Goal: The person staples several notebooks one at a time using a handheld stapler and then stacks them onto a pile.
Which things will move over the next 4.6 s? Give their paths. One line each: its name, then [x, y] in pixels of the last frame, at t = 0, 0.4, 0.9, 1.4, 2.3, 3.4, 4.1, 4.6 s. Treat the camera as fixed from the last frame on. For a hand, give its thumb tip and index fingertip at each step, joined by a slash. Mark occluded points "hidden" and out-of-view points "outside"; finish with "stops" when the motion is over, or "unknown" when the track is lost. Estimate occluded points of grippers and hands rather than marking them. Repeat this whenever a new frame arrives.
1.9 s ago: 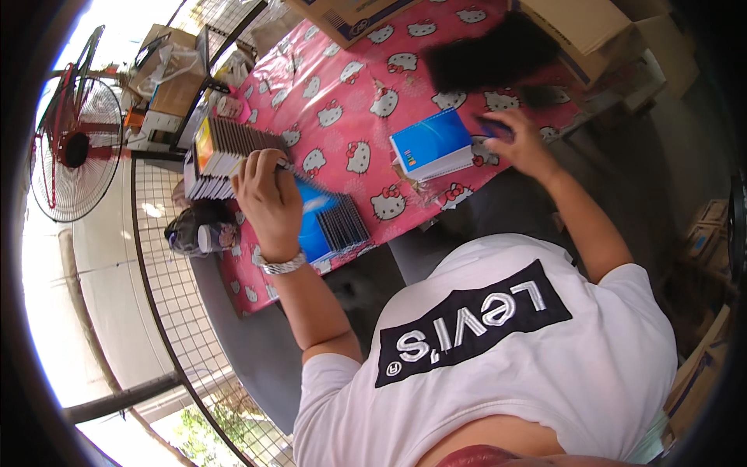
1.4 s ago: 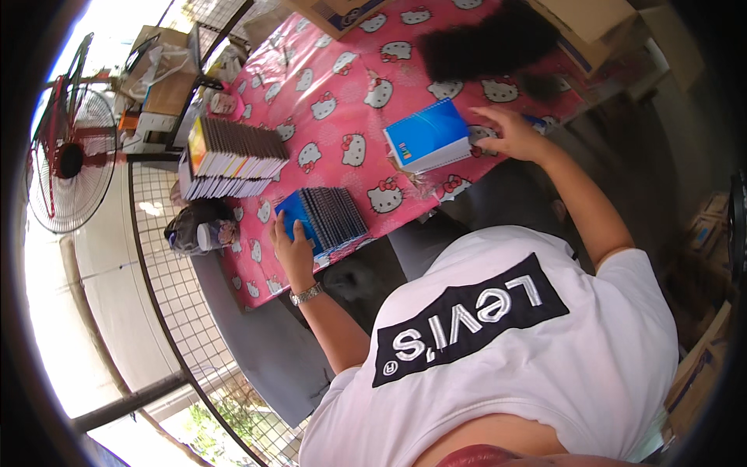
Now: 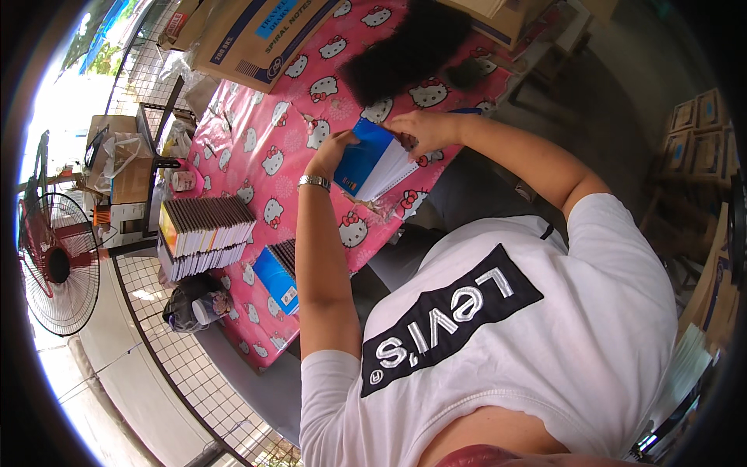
stack of unbound blue notebooks: [371, 160] [367, 164] [363, 169] [357, 167] [321, 170] [358, 162] stops
left hand: [355, 136]/[362, 142] [353, 135]/[359, 142] [347, 138]/[353, 143] [346, 142]/[354, 131] [352, 185]/[300, 157] [373, 188]/[338, 169] [364, 187]/[335, 163] [360, 191]/[350, 166]
right hand: [415, 157]/[382, 130] [424, 157]/[411, 149] [418, 162]/[406, 150] [374, 155]/[381, 149] [359, 173]/[338, 128] [401, 168]/[384, 122] [387, 171]/[374, 125] [391, 180]/[396, 141]

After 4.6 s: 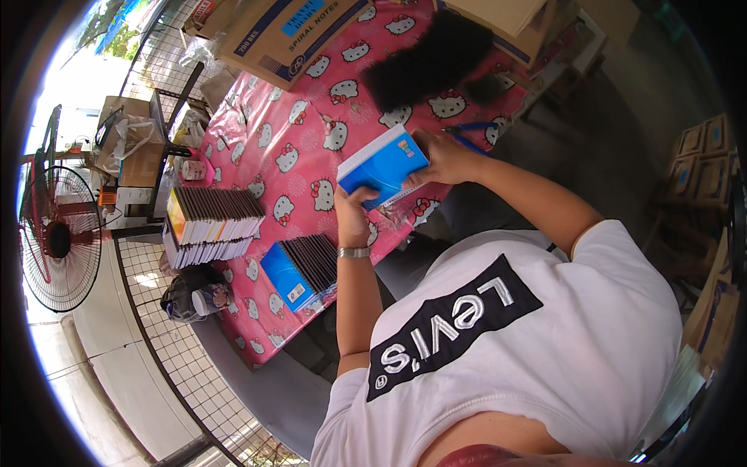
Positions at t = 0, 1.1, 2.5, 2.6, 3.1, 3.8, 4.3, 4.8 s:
blue spiral notebook: [386, 169] [402, 158] [390, 155] [401, 156] [401, 158] [403, 163] [400, 165] [389, 163]
stack of unbound blue notebooks: [383, 166] [407, 179] stops
small dark rubber pad: [483, 89] [483, 89] [483, 89] [483, 89] [483, 89] [483, 89] [410, 145] [400, 128]
left hand: [374, 195]/[364, 171] [400, 183]/[396, 169] [386, 147]/[387, 136] [396, 155]/[393, 145] [412, 155]/[398, 150] [401, 167]/[398, 154] [401, 167]/[390, 155] [374, 171]/[366, 158]
right hand: [405, 187]/[412, 149] [436, 56]/[437, 50] [414, 156]/[403, 137] [420, 142]/[410, 133] [422, 151]/[409, 145] [412, 141]/[409, 130] [422, 150]/[412, 153] [407, 126]/[394, 133]

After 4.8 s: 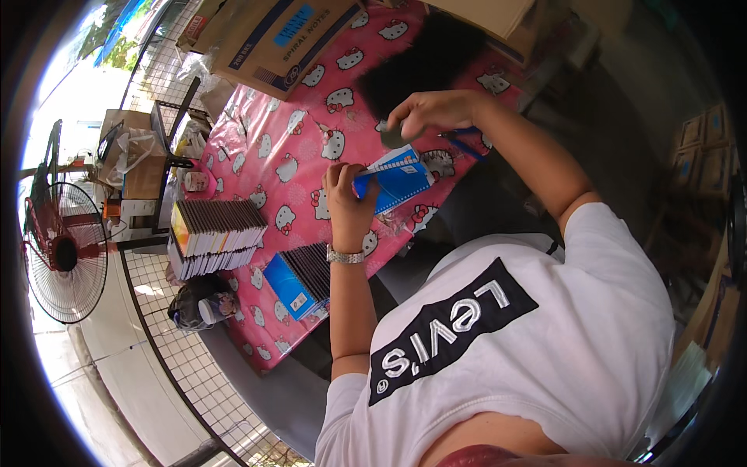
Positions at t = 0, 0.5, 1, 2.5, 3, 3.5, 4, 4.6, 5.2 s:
blue spiral notebook: [385, 169] [381, 166] [381, 161] [288, 285] stops
blue spiral notebook: hidden hidden [400, 182] [400, 182] [393, 172] [394, 166] [396, 161] [394, 160] [385, 169]
small dark rubber pad: [393, 135] [382, 146] [466, 98] stops
left hand: [370, 178]/[362, 166] [369, 174]/[360, 164] [351, 177]/[351, 172] [292, 312]/[284, 313] [411, 197]/[408, 174] [405, 188]/[404, 175] [403, 184]/[403, 171] [397, 177]/[395, 163] [390, 162]/[385, 153]
right hand: [401, 134]/[389, 140] [384, 145]/[376, 155] [460, 141]/[459, 114] [432, 56]/[435, 47] [411, 40]/[416, 42] [438, 160]/[430, 168] [435, 173]/[429, 173] [431, 169]/[420, 153] [410, 170]/[403, 144]

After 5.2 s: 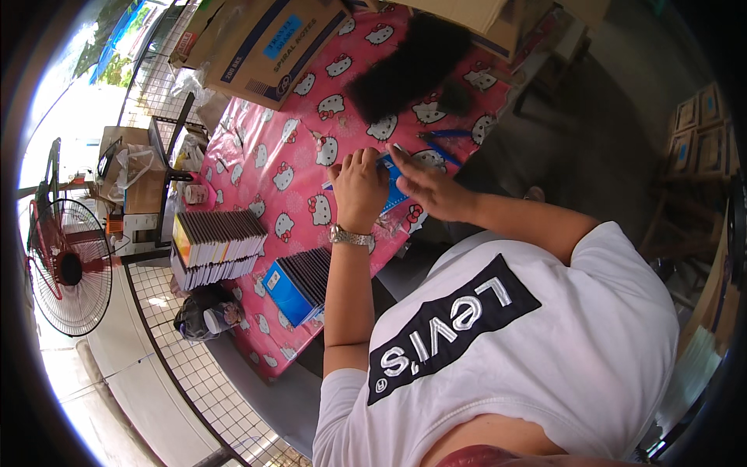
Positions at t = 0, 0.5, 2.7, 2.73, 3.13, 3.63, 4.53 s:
blue spiral notebook: [378, 174] [386, 175] [380, 178] [381, 176] [382, 170] [371, 164] [327, 171]
blue-handled pliers: [444, 141] [444, 141] [444, 141] [444, 141] [444, 141] [415, 168] [388, 182]
small dark rubber pad: [455, 98] [455, 98] [378, 158] [373, 155] [453, 94] [458, 90] [458, 90]
left hand: [381, 167]/[376, 158] [392, 176]/[385, 168] [363, 187]/[356, 174] [363, 187]/[355, 174] [356, 181]/[350, 174] [347, 189]/[344, 181] [310, 206]/[300, 195]
right hand: [400, 173]/[392, 147] [416, 157]/[400, 155] [393, 161]/[370, 160] [392, 159]/[369, 160] [451, 106]/[447, 86] [410, 182]/[399, 149] [391, 197]/[373, 176]

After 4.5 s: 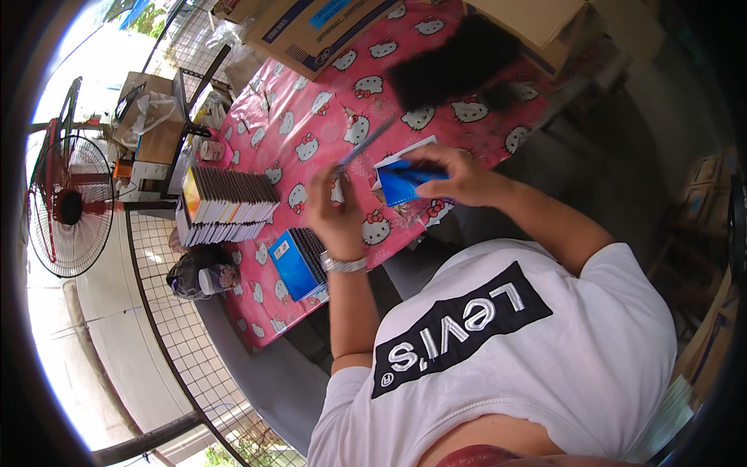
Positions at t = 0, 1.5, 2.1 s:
blue spiral notebook: [363, 146] [292, 262] [292, 262]
blue spiral notebook: [405, 180] [426, 162] [426, 158]
blue-handled pliers: [425, 170] [486, 147] [486, 147]
left hand: [338, 178]/[331, 165] [426, 186]/[427, 169] [423, 176]/[425, 166]
right hand: [424, 185]/[408, 161] [479, 121]/[465, 112] [461, 177]/[448, 168]

